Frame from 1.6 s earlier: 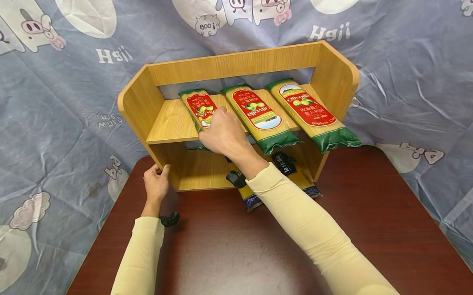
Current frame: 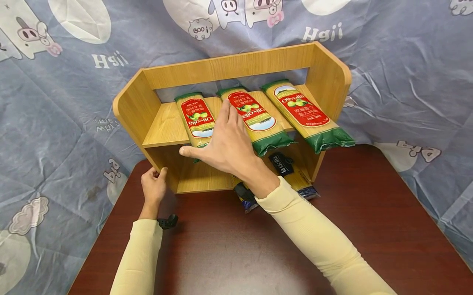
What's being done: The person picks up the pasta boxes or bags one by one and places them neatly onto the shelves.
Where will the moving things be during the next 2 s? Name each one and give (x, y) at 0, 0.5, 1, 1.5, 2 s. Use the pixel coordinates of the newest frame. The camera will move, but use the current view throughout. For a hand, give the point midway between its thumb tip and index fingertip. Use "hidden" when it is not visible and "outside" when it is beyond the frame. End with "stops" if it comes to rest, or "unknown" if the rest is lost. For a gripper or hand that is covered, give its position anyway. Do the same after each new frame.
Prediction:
right hand: (210, 122) (212, 134) (227, 149) (257, 160) (276, 173)

